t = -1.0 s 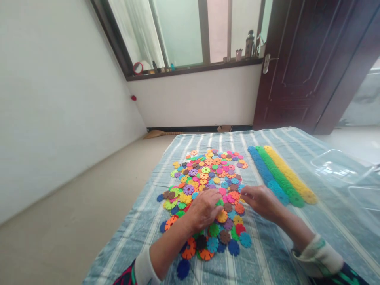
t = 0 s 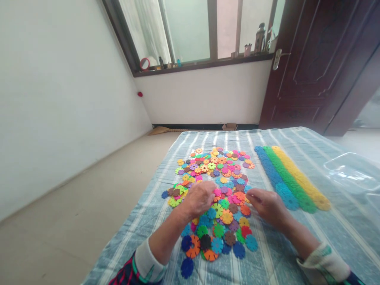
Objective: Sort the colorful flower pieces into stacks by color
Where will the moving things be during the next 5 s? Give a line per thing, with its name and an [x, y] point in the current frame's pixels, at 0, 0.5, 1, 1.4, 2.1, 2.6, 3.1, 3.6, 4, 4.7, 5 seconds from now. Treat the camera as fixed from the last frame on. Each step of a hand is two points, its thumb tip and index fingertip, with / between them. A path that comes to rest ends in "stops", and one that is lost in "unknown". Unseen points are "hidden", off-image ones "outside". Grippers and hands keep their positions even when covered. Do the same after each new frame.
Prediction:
pile of colorful flower pieces: [211, 199] [211, 201] [210, 200] [212, 198] [213, 199] [213, 200] [212, 196] [212, 194] [212, 195] [211, 193] [212, 191]

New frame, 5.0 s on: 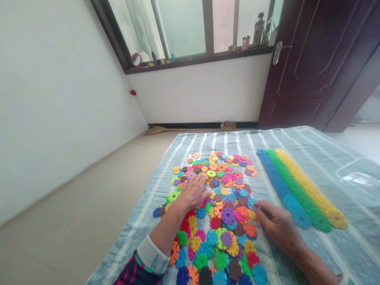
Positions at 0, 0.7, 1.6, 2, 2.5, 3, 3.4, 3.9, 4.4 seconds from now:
light blue flower piece: hidden hidden hidden hidden hidden [211, 175] [243, 195] [302, 213] [299, 216]
pile of colorful flower pieces: [213, 212] [210, 212] [212, 206] [210, 206] [211, 205] [212, 202] stops
left hand: [208, 193]/[208, 180] [230, 186]/[228, 175] [211, 189]/[208, 181] [224, 191]/[220, 180] [212, 178]/[212, 180] [210, 176]/[210, 174] [241, 193]/[240, 193] [248, 198]/[248, 203] [239, 199]/[239, 206]
right hand: [255, 209]/[252, 210] [254, 209]/[251, 211] [252, 208]/[249, 210] [252, 208]/[249, 210] [252, 207]/[250, 209] [254, 206]/[249, 209] [251, 202]/[247, 199] [304, 209]/[302, 212] [304, 213]/[299, 212]

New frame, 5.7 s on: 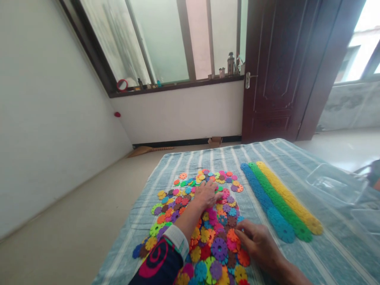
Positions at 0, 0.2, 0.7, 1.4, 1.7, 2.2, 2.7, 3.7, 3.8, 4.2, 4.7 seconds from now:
light blue flower piece: hidden hidden hidden hidden hidden hidden hidden [223, 185] [220, 188] [232, 220] [287, 227]
pile of colorful flower pieces: [196, 230] [196, 228] [196, 229] [197, 226] stops
left hand: [223, 194]/[219, 189] [214, 204]/[210, 197] [215, 192]/[208, 186] [227, 186]/[223, 180] [227, 190]/[222, 182] [221, 205]/[218, 199] [234, 194]/[230, 184] [220, 185]/[219, 186] [217, 189]/[216, 191] [229, 222]/[226, 227] [228, 232]/[227, 240]
right hand: [236, 230]/[238, 239] [235, 230]/[236, 238] [235, 230]/[237, 239] [235, 230]/[236, 238] [235, 229]/[236, 238] [235, 229]/[236, 238] [235, 228]/[235, 236] [235, 227]/[232, 231] [235, 225]/[233, 231] [237, 224]/[233, 220] [286, 218]/[284, 222]

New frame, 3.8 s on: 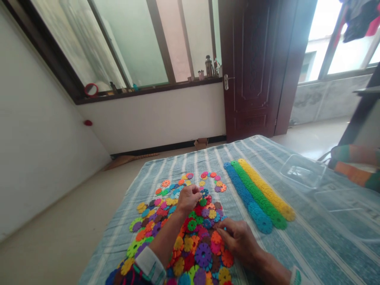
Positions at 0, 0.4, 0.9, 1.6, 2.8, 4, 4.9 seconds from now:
light blue flower piece: [204, 193] [216, 226] [266, 223] [269, 230] [265, 222] [265, 221] [269, 229]
left hand: [201, 194]/[200, 196] [211, 228]/[209, 234] [210, 239]/[210, 248] [213, 243]/[214, 254] [216, 245]/[216, 251] [218, 249]/[218, 252] outside/[227, 283]
right hand: [219, 229]/[217, 236] [221, 228]/[218, 225] [265, 214]/[264, 218] [268, 228]/[268, 223] [275, 230]/[276, 224] [268, 225]/[263, 210] [247, 260]/[247, 260]

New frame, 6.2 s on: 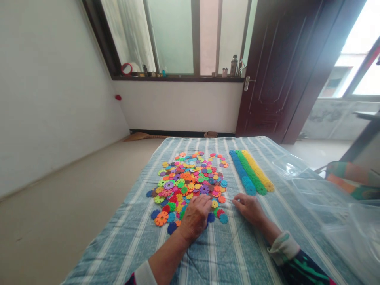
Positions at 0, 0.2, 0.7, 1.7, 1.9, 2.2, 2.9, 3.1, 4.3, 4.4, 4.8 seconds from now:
large purple flower piece: [204, 190] [204, 190] [204, 190] [211, 189] [213, 189] [216, 191] [224, 195] stops
left hand: [206, 208]/[214, 205] [205, 206]/[213, 203] [208, 206]/[213, 207] [207, 187]/[207, 192] [215, 191]/[215, 196] [221, 199]/[220, 204] [213, 200]/[215, 199] [208, 197]/[209, 200] [193, 177]/[189, 182] [190, 175]/[186, 180] [188, 175]/[184, 181]
right hand: [234, 200]/[233, 204] [234, 199]/[233, 202] [234, 200]/[234, 204] [233, 200]/[233, 203] [226, 203]/[224, 200] [219, 205]/[217, 208] [223, 198]/[224, 203] stops

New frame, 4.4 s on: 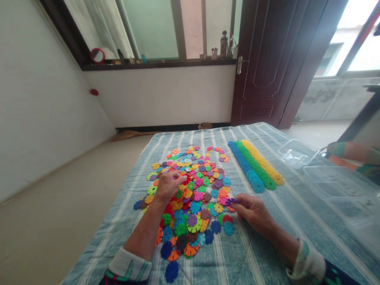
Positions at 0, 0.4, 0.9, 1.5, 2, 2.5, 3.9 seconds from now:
large purple flower piece: [159, 194] [159, 194] [159, 194] [159, 194] [159, 194] [159, 194] [172, 195]
left hand: [186, 177]/[181, 184] [183, 177]/[179, 185] [186, 179]/[185, 182] [190, 182]/[189, 186] [176, 179]/[178, 181] [202, 196]/[202, 195] [168, 194]/[162, 195]

